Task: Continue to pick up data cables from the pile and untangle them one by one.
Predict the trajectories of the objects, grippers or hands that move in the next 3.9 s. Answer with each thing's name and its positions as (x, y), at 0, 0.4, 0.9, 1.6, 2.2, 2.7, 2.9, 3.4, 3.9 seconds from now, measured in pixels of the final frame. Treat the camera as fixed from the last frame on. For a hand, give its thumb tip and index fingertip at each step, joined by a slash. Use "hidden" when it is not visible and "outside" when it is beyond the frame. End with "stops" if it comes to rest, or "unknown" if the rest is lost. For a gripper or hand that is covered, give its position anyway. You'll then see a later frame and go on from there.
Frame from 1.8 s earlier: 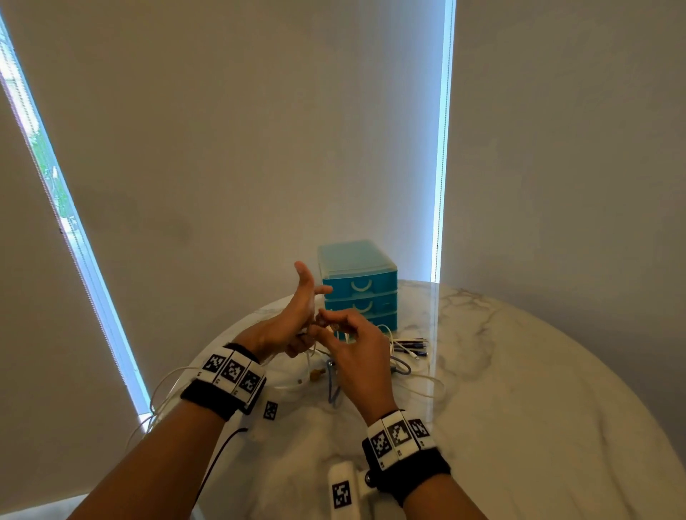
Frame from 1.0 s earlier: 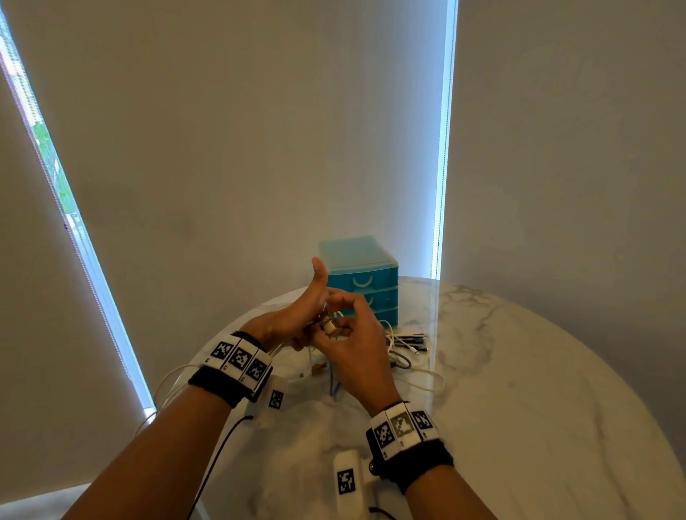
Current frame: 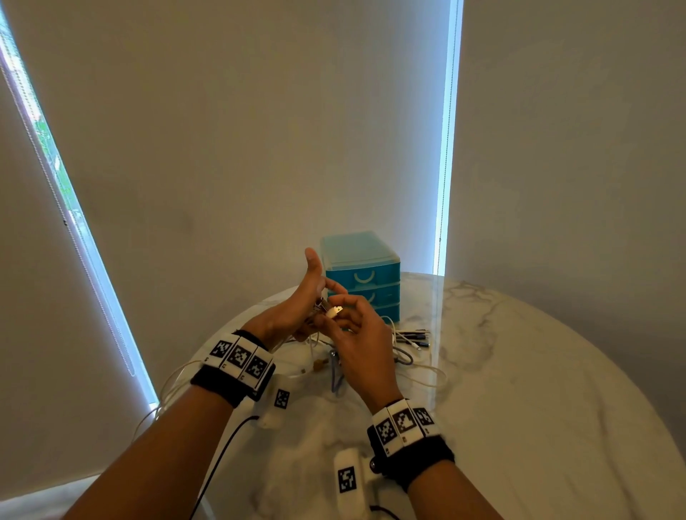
bundle of white cables: (324, 308) (327, 306) (328, 316) (303, 290) (278, 279) (325, 297) (293, 261) (296, 287) (317, 300)
white data cable: hidden hidden hidden (289, 362) (289, 362) (289, 362) (289, 362) (386, 295) (371, 310)
left hand: (313, 252)/(342, 298) (318, 256)/(345, 301) (304, 255)/(335, 265) (268, 241)/(309, 278) (218, 255)/(214, 276) (319, 258)/(343, 283) (278, 232)/(300, 282) (328, 280)/(327, 284) (344, 291)/(346, 301)
right hand: (321, 315)/(332, 301) (324, 314)/(332, 300) (311, 321)/(325, 296) (323, 276)/(318, 263) (330, 268)/(329, 260) (328, 292)/(330, 287) (302, 323)/(308, 308) (422, 320)/(427, 308) (393, 330)/(389, 317)

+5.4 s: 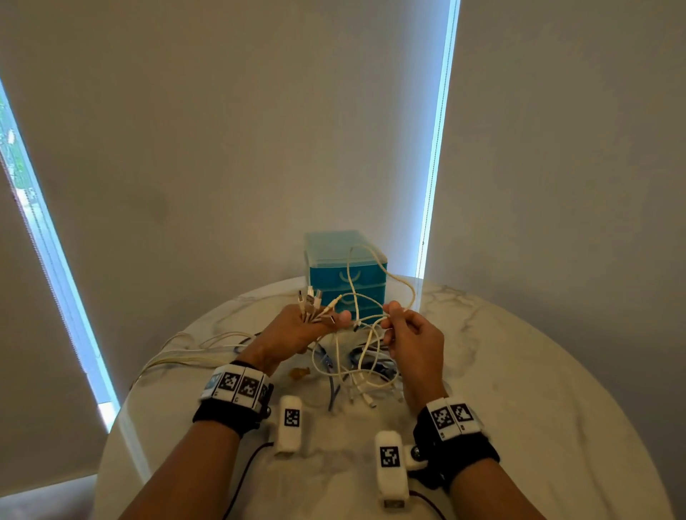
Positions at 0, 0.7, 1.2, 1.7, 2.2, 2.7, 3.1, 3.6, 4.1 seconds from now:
bundle of white cables: (312, 307) (330, 303) (327, 310) (289, 286) (264, 277) (304, 288) (317, 304) (307, 299) (278, 288)
white data cable: (367, 316) (377, 305) (378, 296) (372, 278) (354, 274) (377, 294) (393, 290) (374, 307) (384, 304)
left hand: (347, 312)/(349, 321) (366, 321)/(361, 320) (358, 328)/(360, 322) (332, 283)/(330, 282) (306, 263)/(306, 262) (344, 288)/(346, 284) (350, 307)/(344, 310) (341, 298)/(343, 316) (316, 281)/(323, 289)
right hand: (397, 306)/(384, 313) (405, 289)/(402, 298) (419, 289)/(401, 281) (361, 319)/(374, 306) (386, 336)/(374, 318) (375, 299)/(365, 305) (430, 298)/(428, 287) (387, 303)/(374, 294) (405, 313)/(418, 306)

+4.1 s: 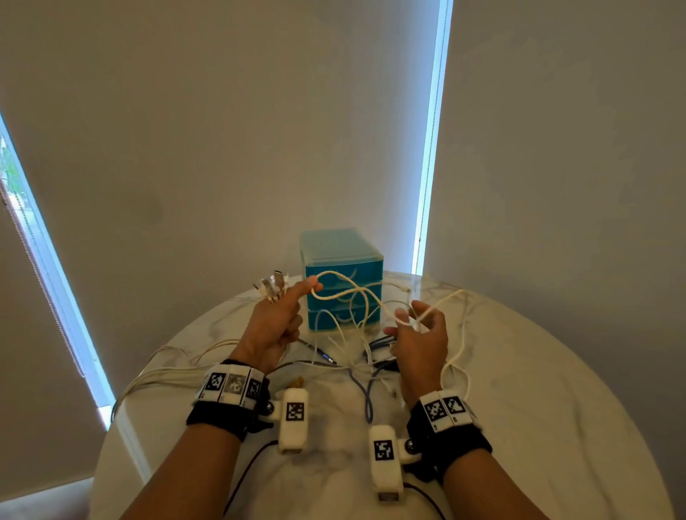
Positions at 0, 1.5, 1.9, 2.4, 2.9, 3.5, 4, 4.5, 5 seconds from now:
bundle of white cables: (273, 288) (323, 308) (303, 292) (245, 275) (244, 274) (188, 285) (264, 297) (277, 303) (267, 290)
white data cable: (381, 302) (403, 307) (385, 311) (376, 235) (379, 313) (314, 321) (352, 316) (342, 288) (364, 305)
left hand: (312, 280)/(319, 288) (357, 324)/(357, 319) (334, 285)/(342, 299) (276, 259)/(290, 269) (272, 254)/(288, 259) (204, 254)/(230, 282) (291, 288)/(291, 309) (304, 310)/(293, 293) (298, 279)/(302, 291)
right hand: (402, 310)/(415, 303) (408, 294)/(394, 299) (387, 299)/(372, 301) (388, 286)/(368, 275) (348, 251)/(339, 265) (240, 312)/(241, 297) (320, 277)/(309, 282) (328, 288)/(318, 288) (360, 299)/(348, 292)

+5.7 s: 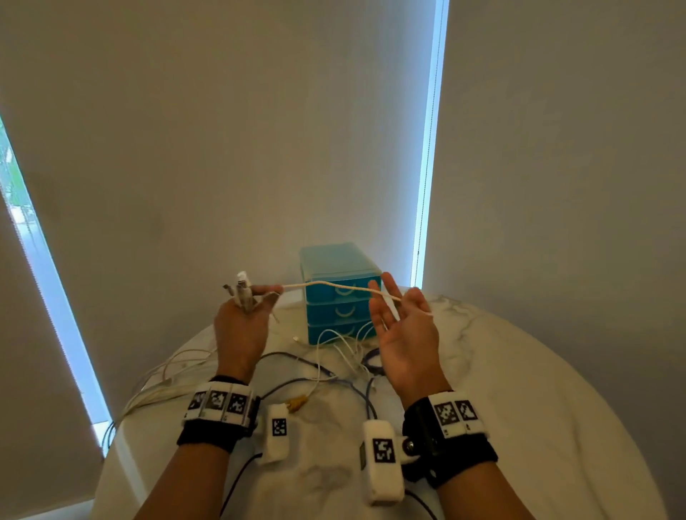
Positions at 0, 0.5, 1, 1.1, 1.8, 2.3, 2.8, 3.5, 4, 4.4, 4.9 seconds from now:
bundle of white cables: (243, 295) (246, 292) (286, 307) (280, 305) (293, 297) (321, 330) (343, 330) (319, 339) (305, 303) (295, 286) (302, 347)
white data cable: (359, 288) (360, 306) (344, 330) (329, 327) (303, 380) (311, 385) (308, 405) (316, 392) hidden hidden hidden
left hand: (276, 288)/(277, 294) (280, 285)/(281, 290) (323, 323)/(320, 327) (320, 317)/(317, 323) (297, 285)/(312, 296) (322, 307)/(335, 342) (307, 284)/(351, 307) (340, 288)/(356, 319) (269, 329)/(264, 322) (192, 296)/(182, 296) (148, 370)/(141, 341)
right hand: (410, 293)/(398, 288) (356, 326)/(342, 319) (314, 362)/(306, 342) (331, 333)/(328, 318) (333, 319)/(329, 311) (341, 317)/(350, 307) (324, 318)/(314, 315) (360, 282)/(333, 283) (370, 215)/(364, 241) (392, 200)/(394, 213) (305, 282)/(310, 301)

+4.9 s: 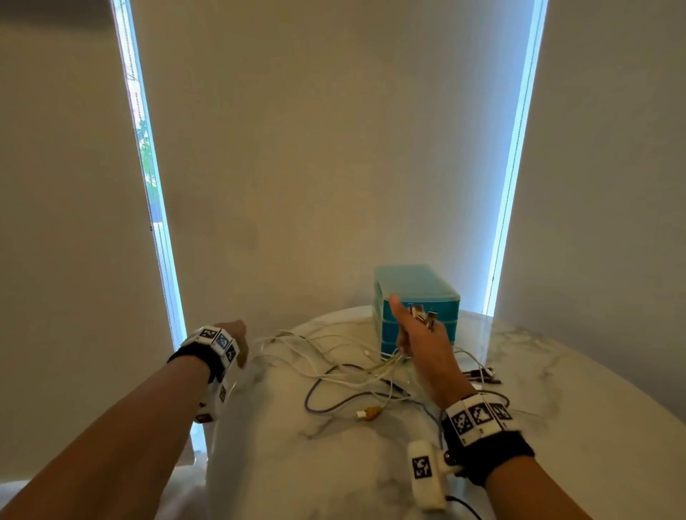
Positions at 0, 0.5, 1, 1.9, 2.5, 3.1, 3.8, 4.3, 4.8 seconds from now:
bundle of white cables: (386, 362) (420, 325) (376, 283) (385, 319) (354, 311) (380, 330) (356, 323) (372, 326) (332, 313)
thin white cable with yellow tag: (394, 377) (394, 377) (420, 365) (440, 353) (421, 357) (448, 358) (447, 351) (444, 344) (428, 345)
left hand: (244, 364)/(238, 338) (421, 280)/(432, 328) (389, 291)/(386, 305) (408, 326)/(412, 333) (382, 317)/(383, 319) (404, 339)/(402, 342) (381, 330)/(378, 339) (407, 348)/(397, 330) (359, 310)/(365, 306)
right hand: (394, 302)/(395, 320) (417, 276)/(409, 292) (384, 426)/(364, 413) (451, 347)/(448, 341) (419, 373)/(430, 362) (483, 341)/(470, 341) (512, 337)/(508, 334) (454, 339)/(438, 332) (438, 365)/(441, 363)

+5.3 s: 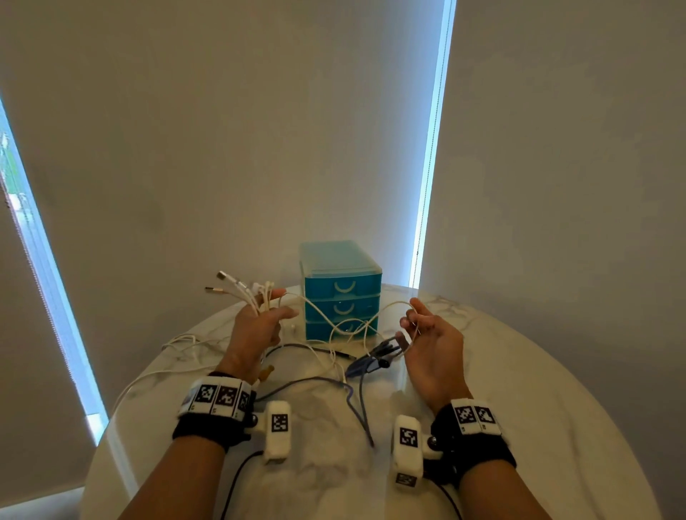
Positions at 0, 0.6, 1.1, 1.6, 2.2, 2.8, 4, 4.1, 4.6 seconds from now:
bundle of white cables: (255, 297) (308, 308) (310, 309) (301, 300) (271, 292) (231, 295) (299, 314) (288, 305) (233, 295)
thin white cable with yellow tag: (345, 327) (355, 323) (349, 317) (329, 330) (327, 311) (351, 310) (349, 335) (348, 328) (308, 303)
dark blue-black cables: (367, 365) (343, 367) (329, 364) (330, 371) (425, 378) stops
left hand: (292, 313)/(287, 296) (340, 323)/(340, 316) (344, 320)/(341, 333) (331, 303)/(331, 307) (308, 289)/(315, 294) (273, 286)/(280, 294) (341, 344)/(324, 334) (327, 319)/(313, 316) (269, 280)/(266, 288)
right hand: (415, 317)/(407, 303) (374, 319)/(371, 295) (353, 306)/(346, 292) (347, 340)/(358, 294) (313, 347)/(326, 304) (423, 311)/(413, 306) (374, 308)/(375, 304) (389, 304)/(383, 305) (351, 317)/(352, 311)

